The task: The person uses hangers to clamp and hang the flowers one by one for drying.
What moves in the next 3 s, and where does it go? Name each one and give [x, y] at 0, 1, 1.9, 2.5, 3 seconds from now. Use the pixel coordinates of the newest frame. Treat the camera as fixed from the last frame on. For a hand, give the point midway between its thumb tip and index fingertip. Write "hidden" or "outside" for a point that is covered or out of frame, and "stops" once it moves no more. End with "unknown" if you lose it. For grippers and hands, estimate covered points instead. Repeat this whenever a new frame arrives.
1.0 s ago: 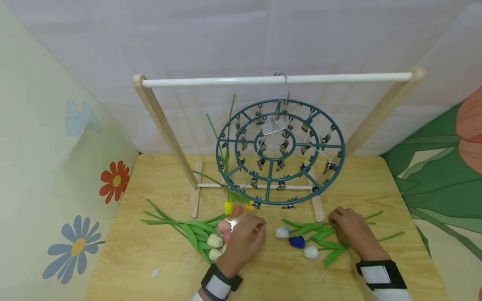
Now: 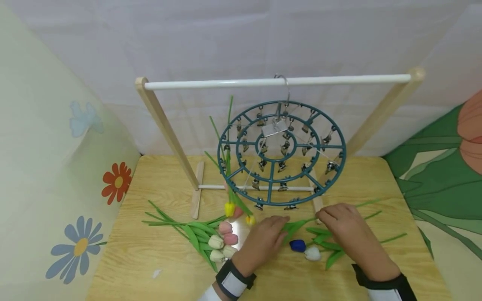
pale blue tulip: [307, 221] [278, 219] [238, 203] stops
left hand: [298, 226] [274, 224] [262, 216] [264, 211] [268, 211]
right hand: [329, 220] [300, 228] [266, 202] stops

